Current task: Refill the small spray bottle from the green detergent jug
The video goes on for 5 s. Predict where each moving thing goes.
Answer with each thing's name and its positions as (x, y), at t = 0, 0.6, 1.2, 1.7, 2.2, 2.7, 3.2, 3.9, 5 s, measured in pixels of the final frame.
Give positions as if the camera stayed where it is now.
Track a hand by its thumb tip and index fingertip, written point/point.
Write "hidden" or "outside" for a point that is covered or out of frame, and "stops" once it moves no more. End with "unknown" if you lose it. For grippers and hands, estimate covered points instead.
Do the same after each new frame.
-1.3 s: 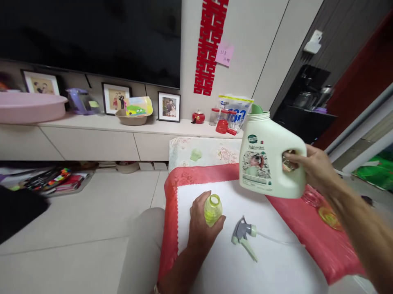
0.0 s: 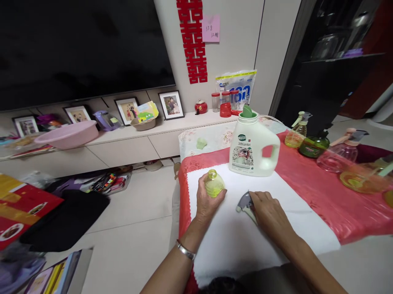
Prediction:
small yellow-green spray bottle body: (214, 184) (221, 190) (222, 190) (222, 191) (219, 193) (223, 197) (224, 196) stops
grey and green trigger spray head: (246, 203) (334, 155) (243, 157) (227, 175) (222, 176) (220, 177) (217, 174) (223, 169) (225, 170)
left hand: (223, 189)/(209, 174) (230, 199)/(219, 177) (230, 199)/(220, 177) (231, 199)/(221, 178) (226, 198)/(221, 178) (225, 188)/(218, 174) (224, 187)/(219, 176) stops
right hand: (256, 205)/(248, 196) (297, 155)/(300, 139) (229, 162)/(231, 155) (220, 179)/(218, 172) (219, 178)/(219, 170) (222, 181)/(219, 175) (224, 180)/(223, 177) (221, 182)/(224, 175) (221, 181)/(219, 175)

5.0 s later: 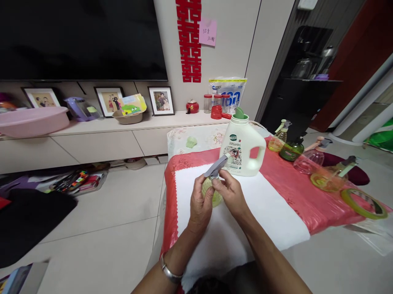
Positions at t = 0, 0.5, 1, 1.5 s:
left hand: (212, 186)/(208, 174) (211, 185)/(202, 171) (212, 185)/(203, 170) (211, 186)/(199, 170)

